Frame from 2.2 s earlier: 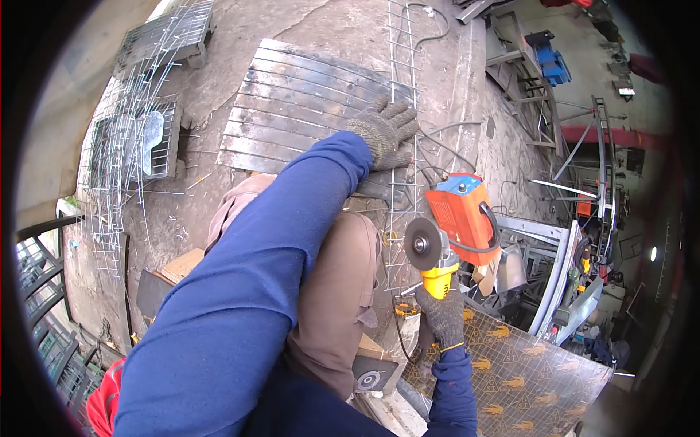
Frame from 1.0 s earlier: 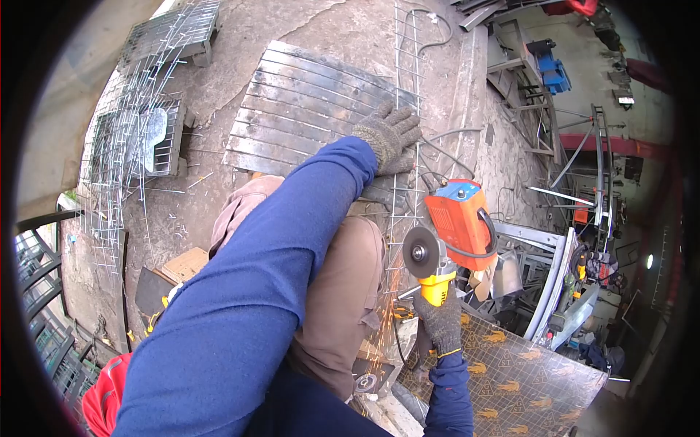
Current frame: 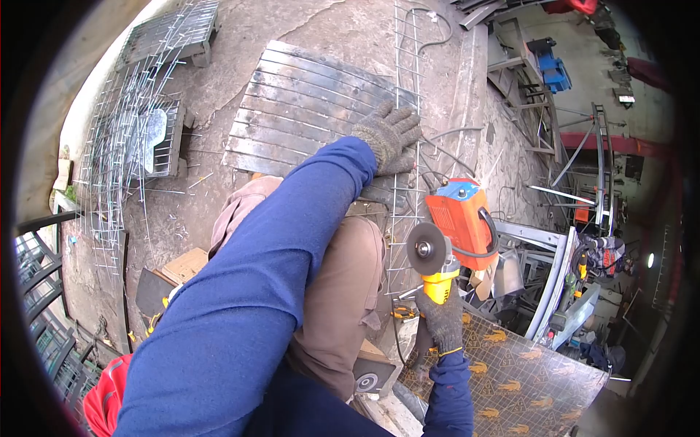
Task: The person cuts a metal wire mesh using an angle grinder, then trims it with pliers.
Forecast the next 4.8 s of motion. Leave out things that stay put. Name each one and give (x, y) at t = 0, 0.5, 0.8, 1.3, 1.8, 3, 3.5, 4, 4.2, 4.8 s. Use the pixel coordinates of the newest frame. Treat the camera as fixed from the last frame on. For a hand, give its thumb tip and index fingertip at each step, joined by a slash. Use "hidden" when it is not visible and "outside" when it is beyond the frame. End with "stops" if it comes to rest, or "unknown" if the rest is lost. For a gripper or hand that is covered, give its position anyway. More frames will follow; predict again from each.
long narrow wire mesh strip: (407, 156) (408, 167) (409, 168) (410, 169) (408, 167) (408, 165) (406, 182) stops
left hand: (411, 164)/(418, 129) (413, 190)/(421, 152) (410, 185)/(420, 152) (407, 184)/(419, 153) (408, 187)/(419, 153) (408, 184)/(421, 153) (410, 206)/(415, 173) (404, 190)/(414, 152) stops

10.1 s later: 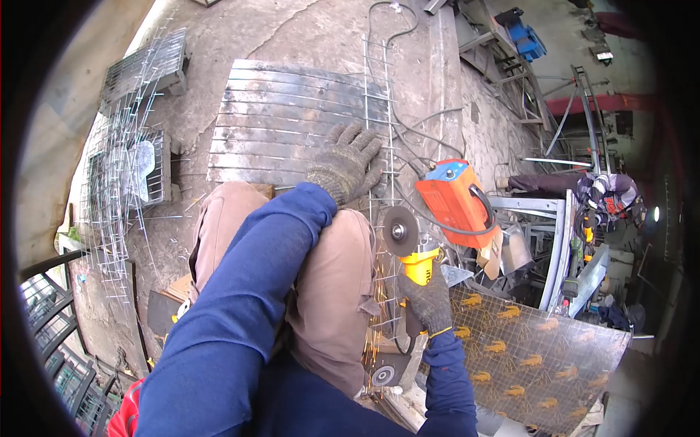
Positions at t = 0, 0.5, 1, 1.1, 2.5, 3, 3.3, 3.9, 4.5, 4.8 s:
yellow angle grinder: (418, 269) (434, 273) (434, 279) (435, 279) (428, 260) (416, 252) stops
long narrow wire mesh strip: (382, 184) (379, 197) (380, 204) (379, 201) (372, 195) stops
left hand: (380, 169)/(377, 140) (372, 184)/(376, 155) (374, 189)/(370, 150) (372, 190)/(367, 149) (357, 179)/(355, 120) (355, 181)/(358, 123) unknown
right hand: (402, 278)/(418, 267) (417, 280)/(434, 266) (416, 287)/(431, 276) (418, 288)/(432, 277) (411, 269)/(428, 254) (399, 263)/(419, 247) stops

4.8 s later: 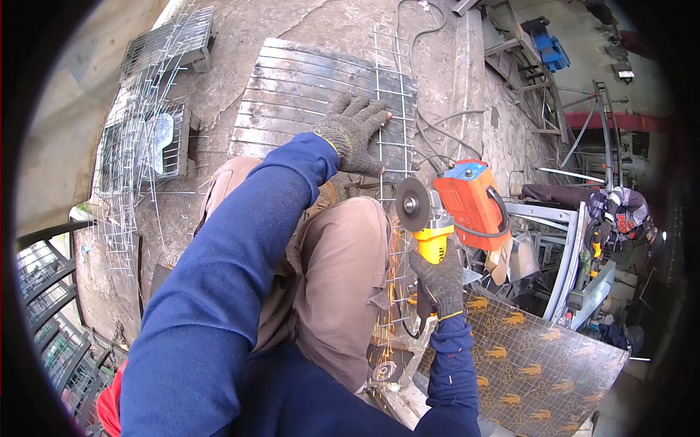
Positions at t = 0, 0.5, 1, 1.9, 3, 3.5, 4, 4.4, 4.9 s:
yellow angle grinder: (432, 245) (435, 247) (454, 257) (474, 275) (437, 246) stops
long narrow wire mesh strip: (394, 187) (394, 187) (399, 196) (398, 212) (397, 205) stops
left hand: (379, 171)/(386, 112) (379, 173)/(385, 112) (383, 173)/(386, 112) (382, 190)/(385, 129) (379, 203)/(387, 139) (378, 202)/(386, 138) unknown
right hand: (412, 257)/(434, 242) (415, 257)/(435, 244) (434, 264)/(451, 252) (455, 282)/(475, 268) (419, 258)/(438, 243) (419, 258)/(436, 246) (416, 255)/(436, 242) (416, 264)/(436, 249) (417, 262)/(435, 246)

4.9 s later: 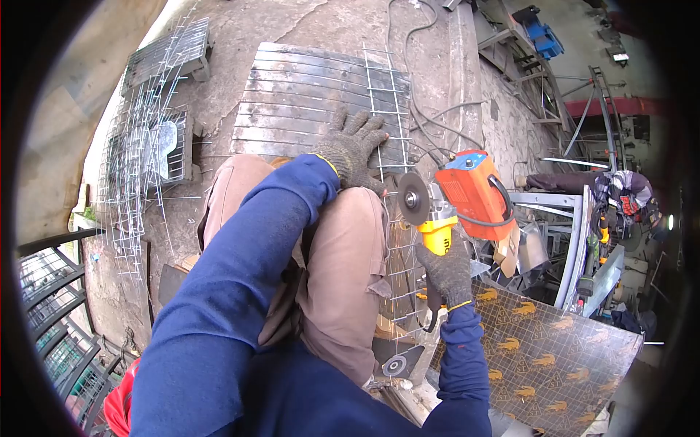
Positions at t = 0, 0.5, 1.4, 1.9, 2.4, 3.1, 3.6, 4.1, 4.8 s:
yellow angle grinder: (436, 236) (447, 242) (448, 241) (439, 234) (436, 225) stops
long narrow wire mesh strip: (397, 194) (396, 200) (395, 213) (395, 207) stops
left hand: (380, 195)/(382, 133) (382, 172)/(383, 136) (381, 150)/(385, 127) (376, 153)/(374, 118) (377, 154)/(376, 119) (378, 154)/(375, 118) (379, 153)/(374, 117) (378, 154)/(373, 119) (378, 153)/(376, 111)
right hand: (420, 250)/(438, 234) (428, 250)/(447, 239) (431, 252)/(446, 242) (423, 246)/(440, 232) (421, 239)/(436, 226) (420, 238)/(437, 224) (420, 236)/(438, 222) (420, 238)/(438, 224) (420, 232)/(439, 219)

